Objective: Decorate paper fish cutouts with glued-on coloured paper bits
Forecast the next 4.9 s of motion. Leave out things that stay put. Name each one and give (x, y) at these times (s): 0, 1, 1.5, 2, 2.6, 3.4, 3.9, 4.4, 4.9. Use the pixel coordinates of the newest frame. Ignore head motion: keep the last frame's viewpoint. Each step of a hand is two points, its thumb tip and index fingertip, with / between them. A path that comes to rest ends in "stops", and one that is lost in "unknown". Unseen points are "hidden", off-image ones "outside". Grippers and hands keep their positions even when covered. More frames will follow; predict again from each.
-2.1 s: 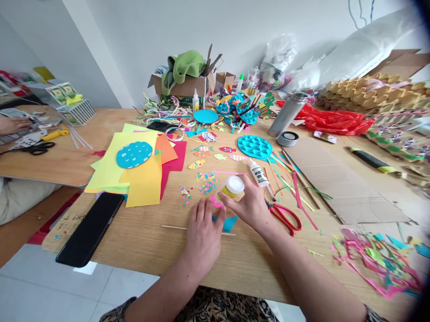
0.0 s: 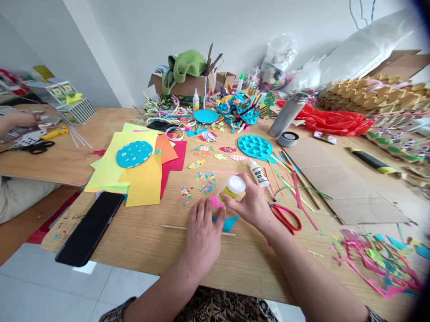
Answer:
glue bottle with yellow label: (233, 189) (235, 187) (235, 186) (232, 189) (229, 188) (231, 187) (240, 182) (233, 186) (230, 189)
right hand: (222, 194)/(231, 187) (224, 190)/(235, 186) (224, 190)/(235, 186) (222, 193)/(231, 187) (219, 193)/(228, 186) (220, 192)/(230, 186) (227, 187)/(239, 181) (221, 191)/(231, 185) (220, 193)/(229, 186)

